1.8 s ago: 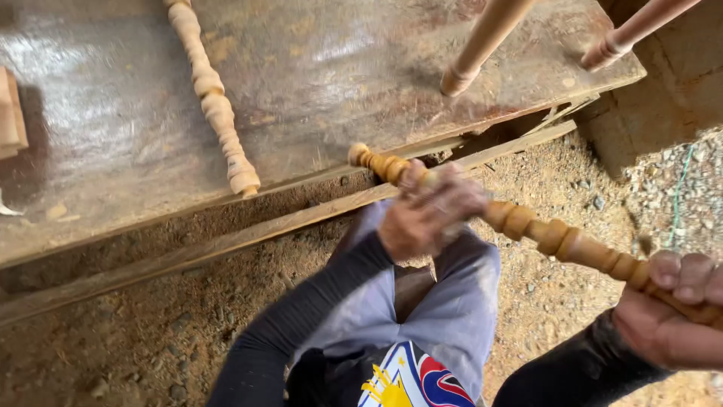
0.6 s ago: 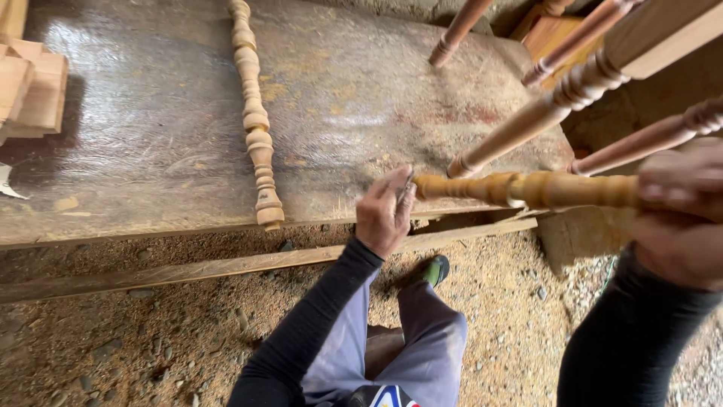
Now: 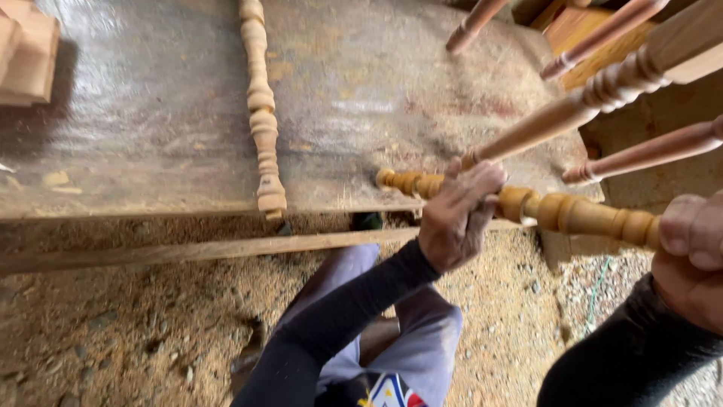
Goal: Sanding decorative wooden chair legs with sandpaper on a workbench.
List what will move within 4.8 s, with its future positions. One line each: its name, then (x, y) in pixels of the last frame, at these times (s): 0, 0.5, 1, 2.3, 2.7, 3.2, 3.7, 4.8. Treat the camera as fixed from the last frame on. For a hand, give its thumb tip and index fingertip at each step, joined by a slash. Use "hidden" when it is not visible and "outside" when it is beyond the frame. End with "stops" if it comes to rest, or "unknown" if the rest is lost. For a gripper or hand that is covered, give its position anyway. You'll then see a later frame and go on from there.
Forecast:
golden turned wooden chair leg: (531, 208) (549, 213) (541, 216) (554, 222) (549, 225) (636, 239) (664, 243) outside
folded gray sandpaper: (483, 203) hidden hidden (538, 209) (515, 186) (492, 165) (510, 172) outside
left hand: (478, 196)/(482, 188) (408, 171)/(404, 166) (476, 195)/(482, 173) (536, 217)/(545, 189) (482, 214)/(496, 198) (506, 174)/(492, 168) (508, 178)/(497, 165) (493, 403)/outside
right hand: outside/(722, 264) outside/(703, 245) outside/(722, 277) outside (702, 282)/(681, 274) outside/(704, 281) outside/(696, 264) outside

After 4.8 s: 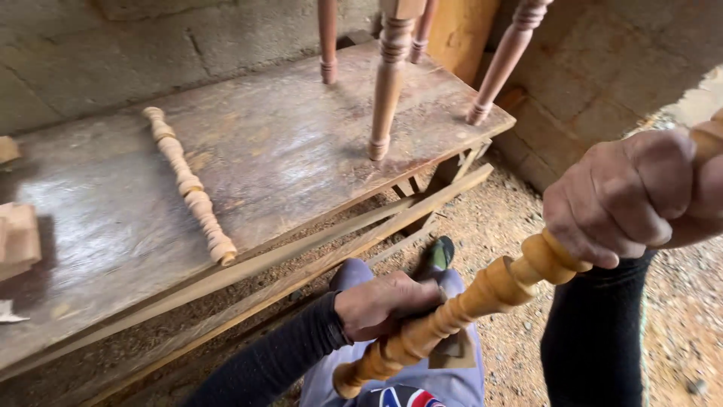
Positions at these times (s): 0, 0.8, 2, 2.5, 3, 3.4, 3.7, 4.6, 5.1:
golden turned wooden chair leg: (522, 271) (492, 255) (491, 267) (439, 203) (483, 217) (420, 280) (431, 347) (375, 336) (380, 347)
folded gray sandpaper: (450, 345) (397, 314) (388, 307) (345, 232) (361, 288) (346, 280) (359, 295) (327, 237) (330, 269)
left hand: (430, 291)/(447, 314) (426, 347)/(423, 340) (390, 336)/(393, 316) (344, 243)/(337, 232) (367, 328)/(374, 309) (346, 304)/(328, 279) (358, 322)/(337, 284) (327, 240)/(322, 241) (322, 262)/(318, 256)
right hand: outside/(696, 196) (616, 143)/(597, 198) (555, 182)/(549, 218) (524, 153)/(510, 184) unknown

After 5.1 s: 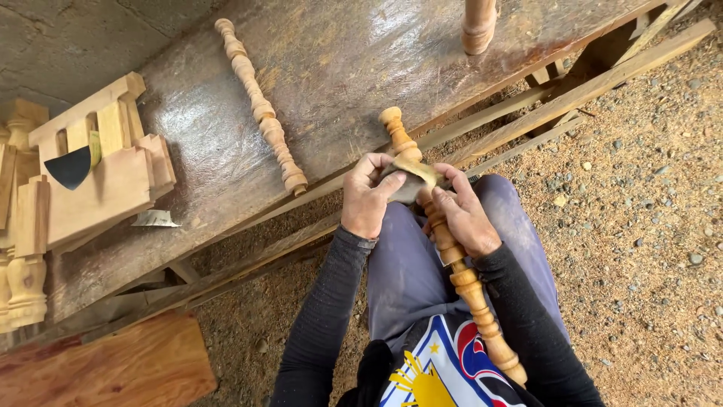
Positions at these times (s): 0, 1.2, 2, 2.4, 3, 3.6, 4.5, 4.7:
golden turned wooden chair leg: (458, 266) (456, 282) (450, 253) (446, 248) (492, 176) (519, 102) (431, 93) (441, 80)
pale turned wooden chair leg: (267, 119) (267, 119) (267, 119) (267, 119) (267, 119) (267, 119) (241, 120) (242, 120)
folded gray sandpaper: (409, 181) (365, 213) (385, 130) (382, 139) (374, 112) (383, 95) (303, 157) (303, 162)
left hand: (400, 172)/(396, 165) (363, 189)/(365, 197) (393, 133)/(388, 124) (389, 131)/(389, 119) (388, 116)/(386, 109) (394, 95)/(394, 89) (288, 146)/(274, 145) (288, 153)/(285, 161)
right hand: (433, 191)/(428, 175) (415, 225)/(419, 199) (413, 212)/(411, 209) (415, 206)/(424, 203) (462, 181)/(461, 178) (456, 125)/(472, 108) (384, 119)/(375, 104) (400, 112)/(384, 101)

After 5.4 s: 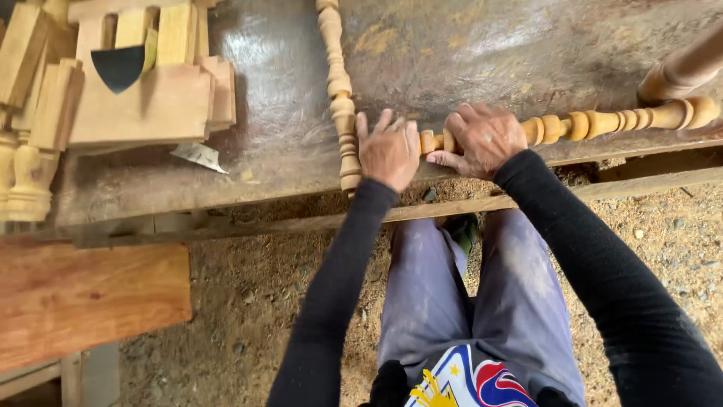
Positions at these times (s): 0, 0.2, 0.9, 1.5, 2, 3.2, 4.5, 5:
golden turned wooden chair leg: (564, 128) (564, 132) (564, 116) (554, 125) (504, 127) (484, 127) (495, 134) (491, 132)
pale turned wooden chair leg: (340, 96) (340, 96) (340, 96) (327, 91) (245, 123) (255, 139) stops
folded gray sandpaper: (401, 128) (398, 145) (404, 130) (372, 122) (290, 146) (359, 166) (357, 147) (369, 167)
left hand: (412, 132)/(404, 124) (416, 152)/(410, 134) (417, 138)/(407, 118) (350, 113)/(340, 125) (272, 133)/(263, 139) (368, 175)/(358, 160) (365, 137)/(362, 160) (378, 175)/(364, 158)
right hand: (432, 167)/(461, 134) (428, 162)/(459, 130) (428, 151)/(461, 120) (423, 159)/(457, 134) (391, 172)/(406, 139) (382, 128)/(396, 137) (384, 123)/(404, 140) (388, 133)/(404, 149)

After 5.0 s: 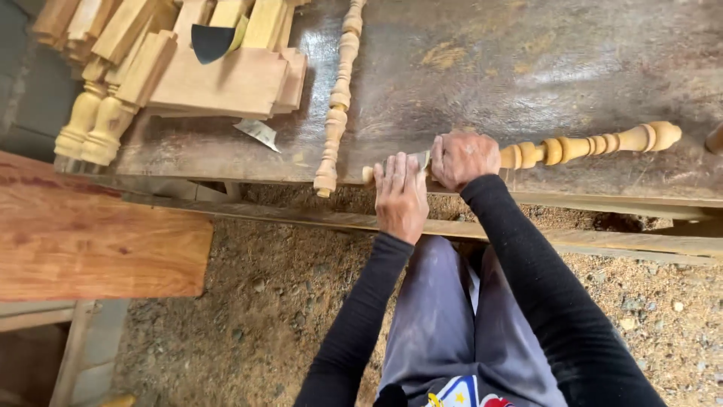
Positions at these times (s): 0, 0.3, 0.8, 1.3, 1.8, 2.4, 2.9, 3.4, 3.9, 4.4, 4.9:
golden turned wooden chair leg: (540, 151) (541, 148) (552, 141) (544, 163) (562, 124) (553, 146) (555, 148) (548, 162) (557, 148) (554, 151) (546, 164)
folded gray sandpaper: (416, 162) (412, 164) (421, 128) (404, 118) (425, 115) (420, 147) (426, 127) (419, 144) (430, 137) (425, 116) (417, 150)
left hand: (422, 170)/(412, 153) (422, 163)/(415, 147) (427, 151)/(421, 135) (405, 107)/(412, 118) (429, 143)/(423, 131) (428, 150)/(422, 131) (430, 141)/(421, 125) (433, 147)/(427, 132) (435, 153)/(429, 133) (435, 151)/(424, 127) (411, 153)/(407, 131)
right hand: (439, 134)/(451, 154) (439, 128)/(450, 143) (441, 124)/(452, 141) (435, 173)/(444, 152) (434, 159)/(448, 126) (433, 151)/(452, 126) (431, 158)/(444, 129) (438, 158)/(448, 129) (443, 162)/(446, 133) (437, 163)/(447, 135) (444, 162)/(440, 135)

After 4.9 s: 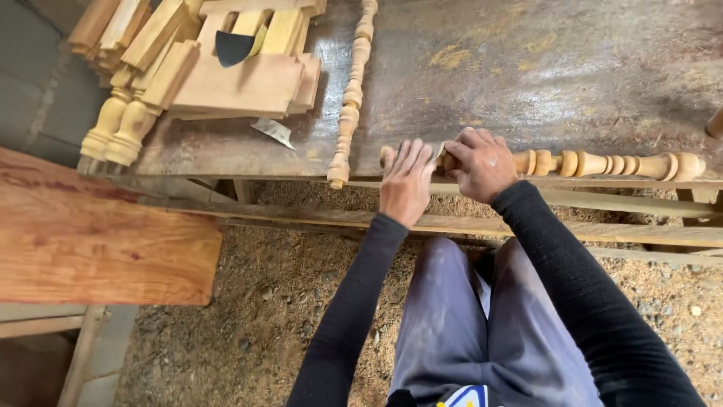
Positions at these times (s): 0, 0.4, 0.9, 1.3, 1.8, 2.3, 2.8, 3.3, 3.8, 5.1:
golden turned wooden chair leg: (556, 164) (565, 158) (568, 147) (569, 150) (568, 145) (570, 152) (566, 151) (575, 151) (566, 160) (552, 161)
folded gray sandpaper: (428, 155) (437, 134) (396, 152) (439, 137) (438, 143) (439, 135) (436, 150) (443, 126) (426, 127) (435, 164)
left hand: (422, 158)/(418, 137) (434, 153)/(430, 137) (400, 173)/(396, 151) (441, 147)/(434, 138) (441, 155)/(434, 139) (439, 147)/(434, 138) (441, 156)/(434, 142) (440, 143)/(437, 132) (429, 130)/(429, 148) (439, 165)/(434, 144)

